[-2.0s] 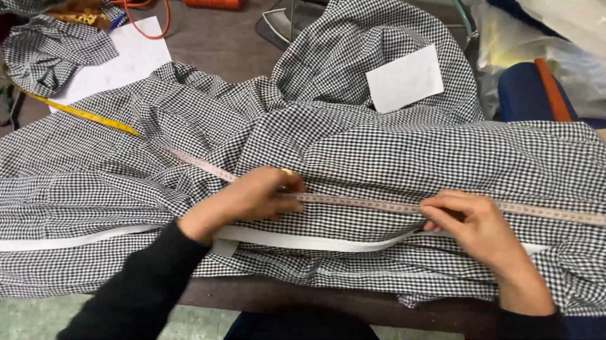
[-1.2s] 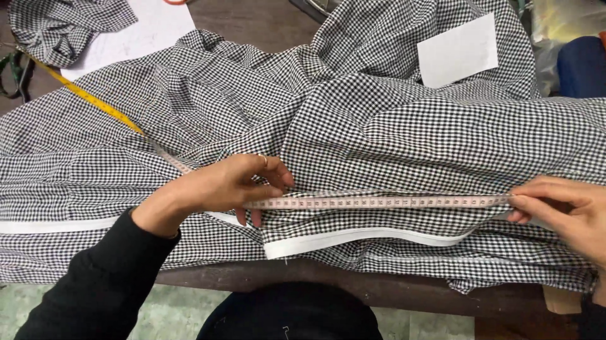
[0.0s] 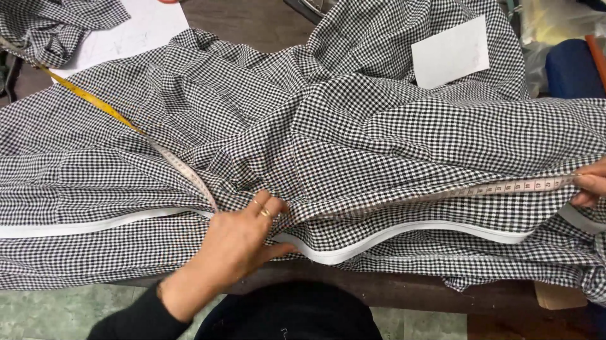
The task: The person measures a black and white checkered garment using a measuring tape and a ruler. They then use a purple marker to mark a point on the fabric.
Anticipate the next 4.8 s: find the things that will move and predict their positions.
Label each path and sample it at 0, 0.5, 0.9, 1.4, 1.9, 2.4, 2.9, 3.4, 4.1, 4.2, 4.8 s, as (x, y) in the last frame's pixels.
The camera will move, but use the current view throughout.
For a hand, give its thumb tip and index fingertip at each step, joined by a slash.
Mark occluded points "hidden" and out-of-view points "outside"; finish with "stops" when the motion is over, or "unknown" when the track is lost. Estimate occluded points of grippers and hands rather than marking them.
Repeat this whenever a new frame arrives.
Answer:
pink and yellow measuring tape: (369, 206) (376, 154) (379, 149) (379, 178) (383, 202) (390, 207) (387, 160) (377, 181) (392, 163) (392, 162) (401, 164)
black and white checkered garment: (331, 165) (332, 159) (334, 160) (330, 158) (330, 156) (340, 152) (333, 147) (329, 149) (334, 149) (333, 149) (340, 140)
left hand: (292, 245)/(280, 213) (251, 139)/(257, 135) (290, 159)/(276, 161) (293, 186)/(293, 192) (299, 184)/(296, 176) (254, 168)/(254, 163) (269, 152)/(262, 149) (286, 154)/(280, 154) (292, 166)/(290, 161) (292, 165)/(291, 159) (269, 165)/(271, 168)
right hand: (567, 177)/(563, 187) (569, 172)/(564, 163) (566, 170)/(561, 161) (565, 169)/(560, 162) (569, 172)/(562, 163) (589, 180)/(576, 179) (542, 169)/(531, 169) (541, 166)/(532, 163) (542, 168)/(531, 167) (541, 167)/(531, 167) (563, 176)/(548, 179)

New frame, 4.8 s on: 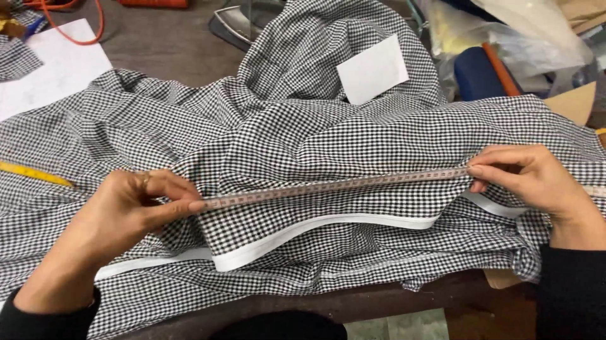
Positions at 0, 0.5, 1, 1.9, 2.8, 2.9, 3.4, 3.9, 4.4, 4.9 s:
pink and yellow measuring tape: (331, 185) (333, 189) (342, 192) (311, 183) (178, 230) (179, 231) (175, 224) (158, 205) stops
black and white checkered garment: (270, 170) (267, 172) (275, 175) (252, 160) (162, 201) (164, 200) (163, 193) (157, 187) stops
left hand: (198, 208)/(201, 211) (206, 209)/(201, 211) (218, 212)/(210, 206) (222, 199)/(220, 198) (80, 272)/(85, 248) (94, 260)/(95, 241) (81, 240)/(78, 240) (39, 225)/(38, 224) (30, 232)/(40, 225) (14, 227)/(30, 229)
right hand: (472, 174)/(462, 178) (475, 178)/(463, 178) (477, 183)/(465, 181) (238, 203)/(224, 179) (240, 202)/(235, 199) (244, 202)/(240, 198) (261, 200)/(256, 192) (252, 185)/(252, 186) (264, 186)/(260, 182) (274, 184)/(269, 179)

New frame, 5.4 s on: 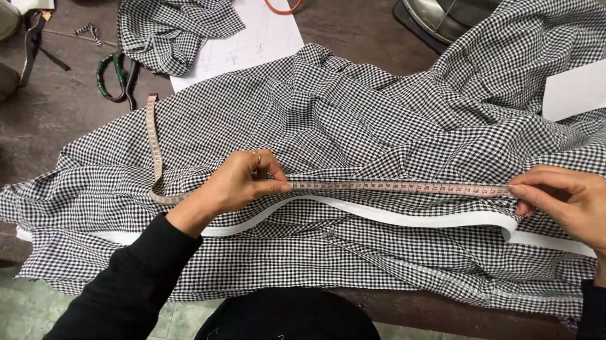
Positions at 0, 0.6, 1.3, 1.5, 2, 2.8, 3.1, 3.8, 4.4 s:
pink and yellow measuring tape: (398, 187) (400, 187) (398, 185) (395, 178) (391, 178) (412, 172) (319, 171) (315, 180) (376, 175)
black and white checkered garment: (398, 170) (401, 168) (398, 168) (399, 166) (390, 163) (391, 157) (382, 171) (348, 172) (359, 171)
left hand: (287, 191)/(280, 186) (289, 189)/(278, 188) (287, 189)/(288, 178) (289, 187)/(285, 186) (287, 186)/(285, 184) (268, 191)/(264, 185) (246, 192)/(247, 189) (173, 212)/(170, 208) (162, 192)/(170, 187)
right hand: (515, 193)/(506, 187) (516, 196)/(504, 191) (514, 189)/(505, 185) (493, 170)/(489, 160) (289, 189)/(283, 179) (313, 172)/(309, 172) (338, 166)/(332, 166) (357, 179)/(347, 176) (467, 155)/(465, 148)

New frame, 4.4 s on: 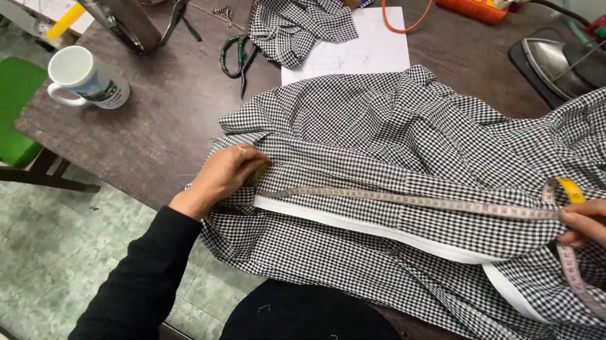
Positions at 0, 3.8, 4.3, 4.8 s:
pink and yellow measuring tape: (464, 207) (539, 213) (556, 223) (547, 220)
black and white checkered garment: (445, 198) (469, 205) (477, 208) (466, 206)
left hand: (263, 164)/(268, 162) (386, 197)/(390, 177) (380, 211)/(383, 196) (392, 215)/(392, 193)
right hand: (562, 215)/(560, 208) outside unknown

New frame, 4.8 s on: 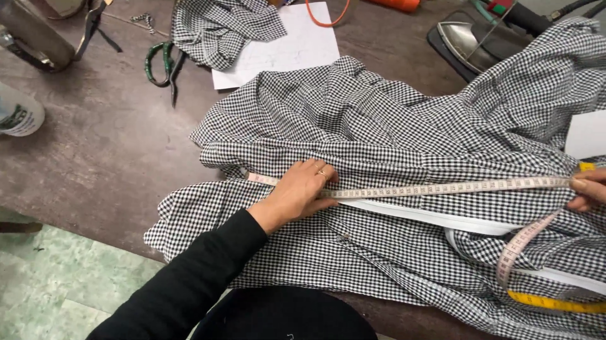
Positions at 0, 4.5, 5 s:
pink and yellow measuring tape: (473, 186) (422, 169) (434, 171)
black and white checkered garment: (407, 184) (389, 182) (394, 182)
left hand: (337, 204)/(334, 182) (235, 150)/(232, 140) (234, 151)/(227, 140)

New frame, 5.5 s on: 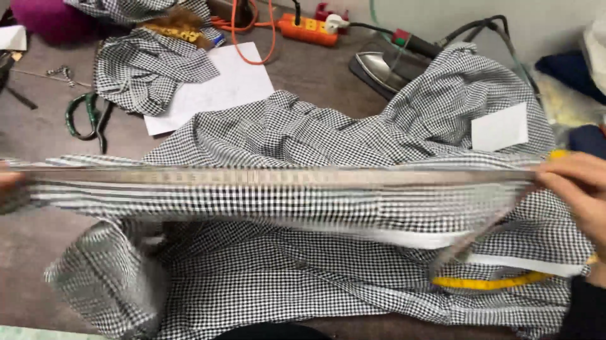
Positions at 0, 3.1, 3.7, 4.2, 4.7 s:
pink and yellow measuring tape: (360, 176) (261, 154) hidden hidden hidden
black and white checkered garment: (341, 203) (262, 165) (198, 124) (205, 127) (214, 130)
small purple marker: hidden hidden hidden outside (57, 62)
left hand: (50, 177)/(45, 187) (71, 185)/(69, 186) (117, 196)/(121, 197) unknown
right hand: (533, 169)/(529, 174) (390, 130)/(390, 132) outside outside (50, 62)/(54, 55)

